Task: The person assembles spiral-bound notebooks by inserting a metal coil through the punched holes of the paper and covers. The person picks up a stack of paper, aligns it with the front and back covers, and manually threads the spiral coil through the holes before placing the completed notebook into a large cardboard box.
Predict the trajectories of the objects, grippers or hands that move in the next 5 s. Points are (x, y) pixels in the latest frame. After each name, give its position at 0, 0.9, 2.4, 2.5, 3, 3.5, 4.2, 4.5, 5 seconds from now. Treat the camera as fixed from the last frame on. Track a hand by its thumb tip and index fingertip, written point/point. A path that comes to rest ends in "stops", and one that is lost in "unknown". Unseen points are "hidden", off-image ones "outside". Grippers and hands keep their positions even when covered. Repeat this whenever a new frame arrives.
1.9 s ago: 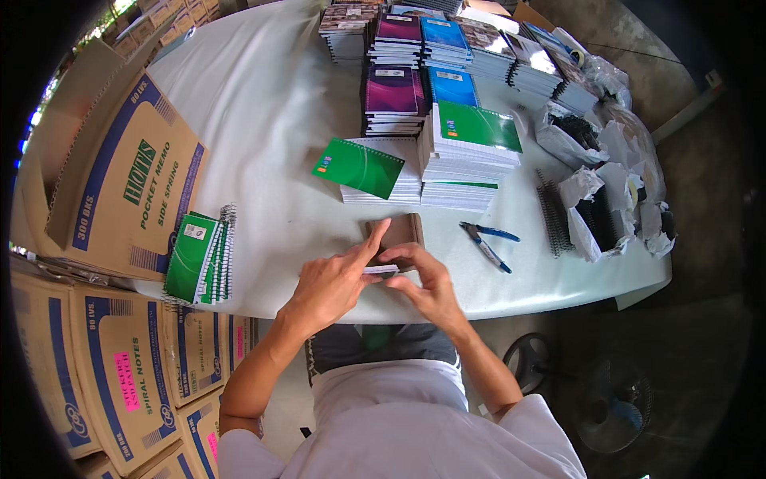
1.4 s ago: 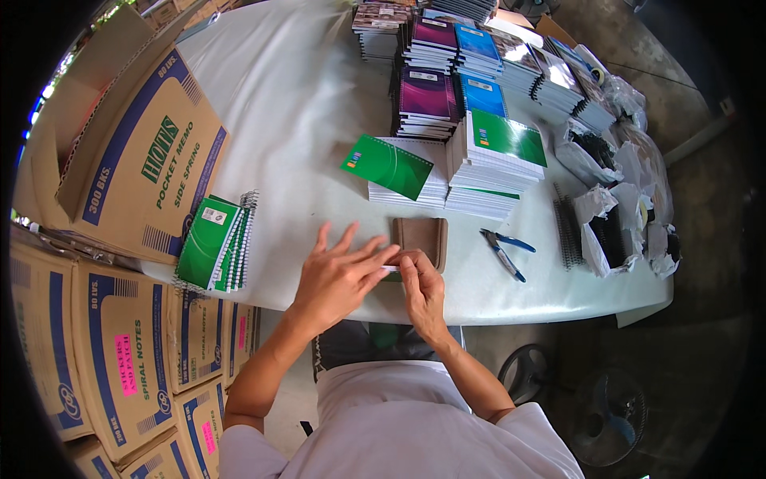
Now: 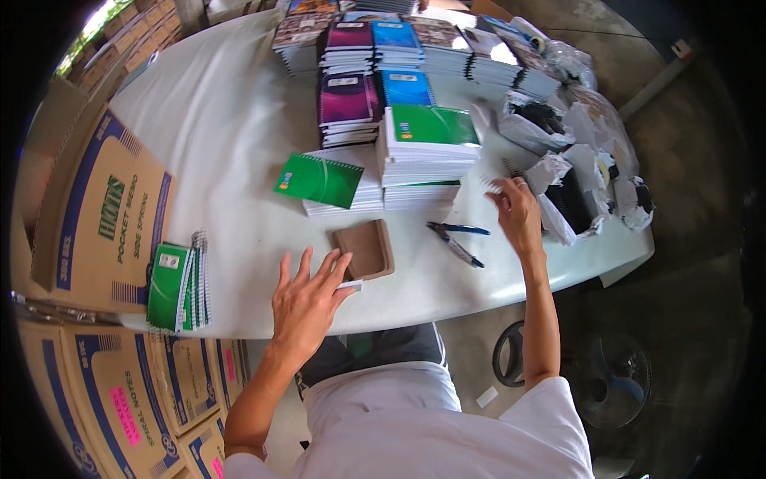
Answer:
green pocket notebook: (339, 287) (343, 286) (323, 300) (321, 300) (317, 295) (325, 292) (312, 264) (311, 264) (299, 269)
brown rubbing pad: (364, 249) (364, 249) (352, 284) (352, 273) (331, 283) (319, 275) (353, 245) stops
blue-handled cutting pliers: (452, 237) (452, 237) (452, 237) (452, 237) (452, 237) (452, 237) (456, 236) (348, 309) (329, 314)
black metal spiral coil: (497, 187) (398, 275) (389, 298) (382, 296) (362, 295) (349, 293) (331, 266) (332, 264) (321, 266)
left hand: (349, 292)/(346, 254) (352, 287)/(348, 251) (338, 308)/(320, 238) (333, 304)/(306, 234) (330, 303)/(276, 238) (322, 303)/(277, 245) (335, 299)/(311, 260) (330, 298)/(313, 256) (303, 302)/(292, 258)
right hand: (495, 194)/(496, 186) (378, 283)/(375, 269) (373, 299)/(354, 282) (377, 283)/(349, 275) (360, 280)/(337, 274) (328, 283)/(319, 268) (461, 254)/(458, 226) (366, 326)/(351, 301) (357, 316)/(342, 302)

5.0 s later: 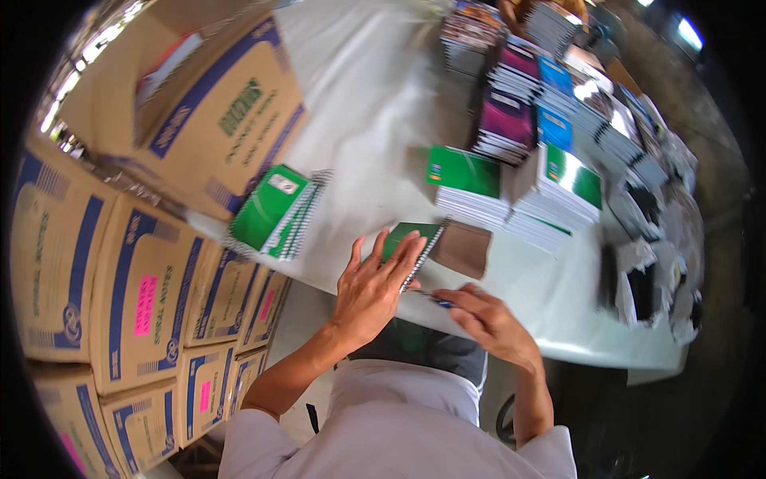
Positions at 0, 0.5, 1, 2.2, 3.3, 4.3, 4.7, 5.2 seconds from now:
green pocket notebook: (405, 248) (272, 203) stops
green pocket notebook: (464, 172) (464, 172) (469, 182) (473, 178) (474, 178) (472, 178) (466, 162) (442, 264)
blue-handled cutting pliers: (438, 299) (536, 276) stops
black metal spiral coil: (425, 254) (291, 214) stops
left hand: (401, 279)/(417, 235) (273, 259)/(276, 194) (393, 241)/(408, 210) (448, 184)/(447, 165) (446, 184)/(445, 167) (448, 189)/(445, 167) (437, 134)/(461, 156) (416, 263)/(437, 224)
right hand: (452, 311)/(441, 294) (514, 262)/(519, 236) (471, 203)/(447, 179) (470, 195)/(446, 174) (470, 195)/(447, 179) (474, 186)/(462, 169) (473, 181)/(460, 153) (459, 284)/(478, 253)

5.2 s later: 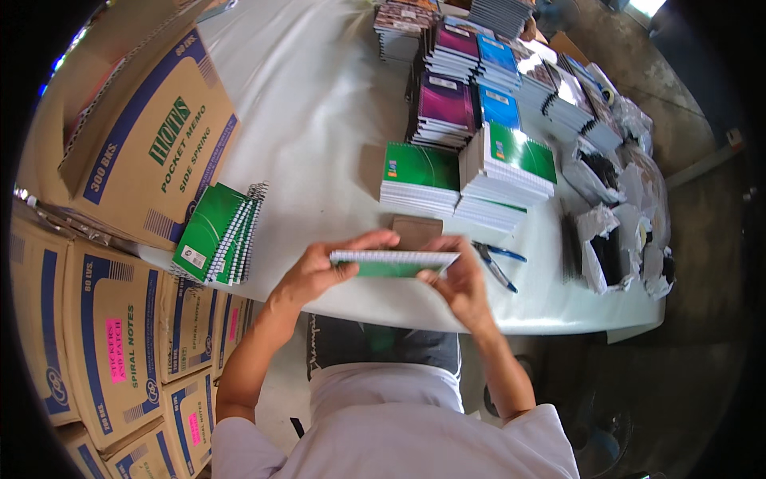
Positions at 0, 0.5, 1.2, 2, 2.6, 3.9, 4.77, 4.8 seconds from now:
green pocket notebook: (393, 263) (380, 286) (377, 286) (378, 284) (369, 290) (373, 285) (385, 280) (384, 279)
brown rubbing pad: (416, 232) (416, 232) (416, 232) (416, 232) (422, 241) (446, 284) (421, 261) (408, 264)
black metal spiral coil: hidden hidden (540, 228) (451, 291) (447, 291) (445, 297) (412, 277) (407, 279)
left hand: (365, 267)/(381, 223) (407, 300)/(424, 251) (405, 287)/(420, 250) (414, 291)/(431, 256) (382, 299)/(394, 245) (382, 296)/(388, 247) (377, 284)/(356, 212) (377, 284)/(356, 212)
right hand: (414, 280)/(429, 246) (426, 299)/(433, 277) (544, 239)/(545, 223) (438, 299)/(441, 285) (424, 276)/(419, 237) (484, 301)/(452, 280) (447, 282)/(410, 258) (453, 283)/(413, 260)

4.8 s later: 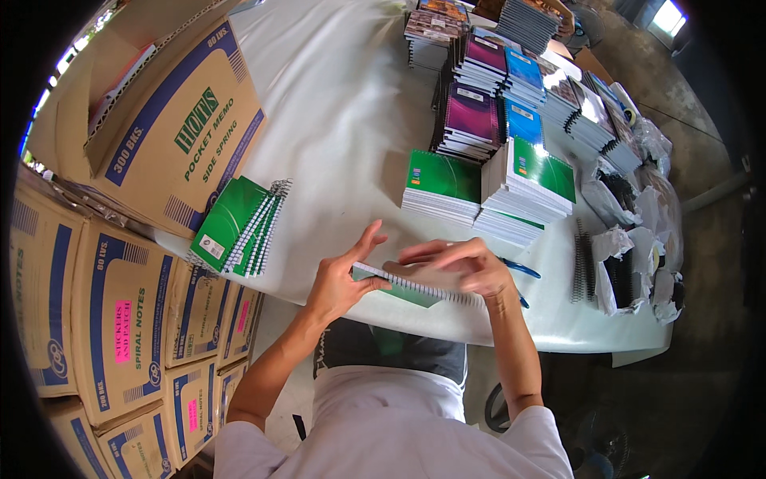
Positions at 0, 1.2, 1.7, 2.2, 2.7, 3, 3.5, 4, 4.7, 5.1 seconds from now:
green pocket notebook: (399, 286) (403, 285) (369, 258) (372, 254) (370, 252) (228, 209) (243, 197) (234, 208) (227, 216) (227, 216)
brown rubbing pad: (425, 273) (416, 255) (364, 197) stops
blue-handled cutting pliers: (516, 273) (516, 273) (505, 273) (412, 305) (396, 313) (476, 266) (484, 269) stops
black metal spiral coil: (423, 287) (409, 275) (370, 260) (391, 257) (390, 252) (247, 206) (257, 192) (227, 202) (215, 217) hidden
left hand: (391, 290)/(376, 218) (383, 281)/(385, 246) (378, 289)/(373, 246) (373, 292)/(380, 247) (354, 283)/(377, 247) (208, 245)/(225, 208) (196, 211)/(195, 171) (233, 233)/(251, 208) (374, 223)/(390, 202) (391, 210)/(406, 184)
right hand: (467, 294)/(430, 269) (424, 274)/(414, 248) (500, 291)/(507, 263) (413, 323)/(410, 293) (406, 322)/(390, 304) (477, 277)/(479, 252) (270, 216)/(255, 190) (419, 195)/(405, 176) (426, 195)/(411, 180) (426, 193)/(416, 177)

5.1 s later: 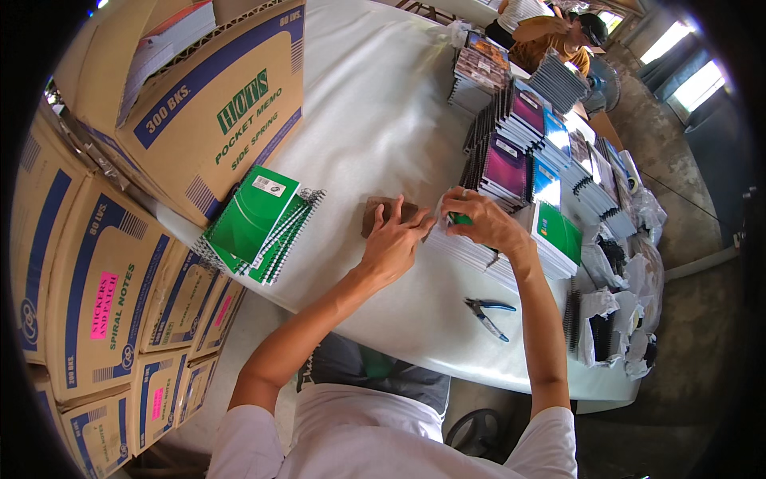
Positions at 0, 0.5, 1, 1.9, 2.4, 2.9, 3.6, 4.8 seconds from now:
green pocket notebook: (463, 218) (461, 216) (462, 213) (444, 288) (425, 315) (432, 325) (437, 317) (375, 337)
black metal spiral coil: hidden hidden hidden hidden hidden (568, 304) (480, 324) (444, 369)
left hand: (411, 240)/(430, 218) (413, 238)/(429, 216) (441, 224)/(435, 196) (408, 280)/(423, 240) (422, 317)/(415, 251) (436, 336)/(455, 302) (442, 323)/(460, 294) (395, 363)/(421, 342)
right hand: (450, 232)/(444, 215) (452, 228)/(445, 211) (474, 217)/(476, 194) (449, 313)/(462, 290) (430, 328)/(441, 314) (568, 295)/(570, 296) (465, 326)/(469, 313) (357, 231)/(385, 209)

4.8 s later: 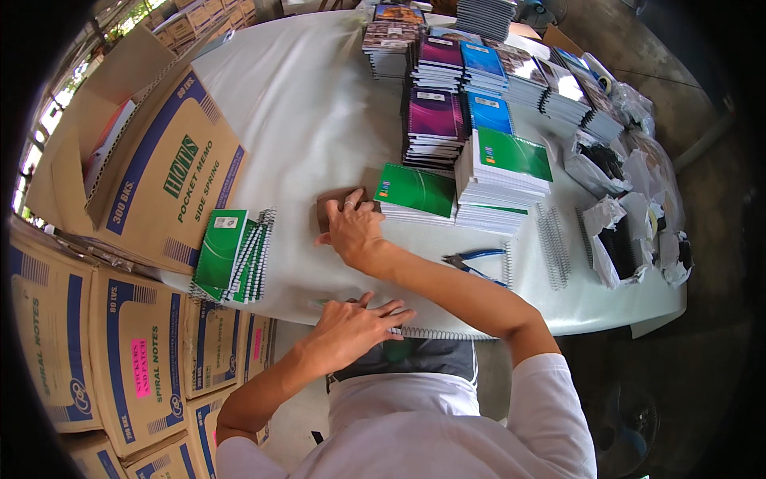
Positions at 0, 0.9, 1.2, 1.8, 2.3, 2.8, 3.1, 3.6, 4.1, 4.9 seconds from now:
green pocket notebook: (359, 321) (366, 311) (369, 306) (368, 302) (367, 298) (366, 295) (379, 294) (369, 285) (357, 259) (371, 252)
brown rubbing pad: (341, 211) (419, 270) (410, 294) (407, 289) (389, 287) (371, 277) (365, 277) (406, 232) (401, 253) (401, 253)
blue-handled cutting pliers: (470, 262) (470, 262) (470, 262) (470, 262) (470, 262) (470, 262) (470, 262) (470, 262) (469, 262) (397, 301)
black metal spiral coil: (443, 334) (438, 317) (438, 311) (423, 313) (417, 305) (399, 299) (390, 289) (376, 271) (360, 259) (382, 254)
left hand: (391, 341)/(411, 313) (382, 322)/(386, 264) (381, 315)/(385, 254) (377, 312)/(375, 248) (374, 305)/(355, 233) (370, 303)/(333, 236) (370, 296)/(318, 229) (348, 287)/(347, 261) (360, 291)/(349, 253) (368, 295)/(359, 251)
right hand: (326, 231)/(342, 202) (431, 293)/(417, 269) (440, 308)/(410, 290) (433, 304)/(400, 289) (418, 295)/(389, 283) (391, 289)/(375, 274) (382, 288)/(362, 275) (410, 249)/(400, 231) (471, 281)/(477, 248) (397, 319)/(389, 289)

